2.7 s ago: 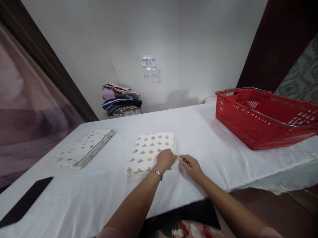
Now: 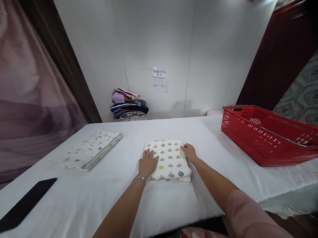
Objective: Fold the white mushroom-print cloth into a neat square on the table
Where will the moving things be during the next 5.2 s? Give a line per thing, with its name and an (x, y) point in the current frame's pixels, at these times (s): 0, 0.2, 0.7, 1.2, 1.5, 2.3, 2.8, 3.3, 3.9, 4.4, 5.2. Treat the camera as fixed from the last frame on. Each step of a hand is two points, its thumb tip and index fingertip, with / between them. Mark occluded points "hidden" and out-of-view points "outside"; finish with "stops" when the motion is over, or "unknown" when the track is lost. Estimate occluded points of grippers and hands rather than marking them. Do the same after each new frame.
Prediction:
white mushroom-print cloth: (166, 159) (167, 160) (166, 160) (167, 160) (167, 160) (165, 167) (166, 166) (165, 166) (167, 165) (166, 163) (166, 162)
left hand: (157, 157)/(153, 151) (157, 157)/(154, 151) (157, 157)/(154, 151) (157, 158)/(154, 152) (158, 161)/(153, 155) (157, 155)/(152, 149) (157, 155)/(152, 149) (157, 155)/(152, 148) (159, 158)/(155, 151) (158, 190)/(155, 175) (155, 189)/(156, 177)
right hand: (182, 147)/(182, 150) (184, 148)/(183, 150) (163, 150)/(167, 142) (172, 153)/(178, 145) (173, 152)/(176, 145) (162, 152)/(164, 144) (167, 149)/(170, 142) (169, 160)/(169, 152) (201, 167)/(199, 164) (198, 164)/(197, 163) (199, 166)/(199, 169)

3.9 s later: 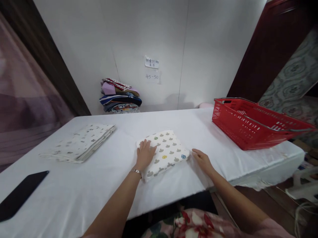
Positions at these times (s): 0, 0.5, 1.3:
left hand: (155, 147)/(150, 141) (154, 175)/(151, 162) (152, 174)/(152, 164)

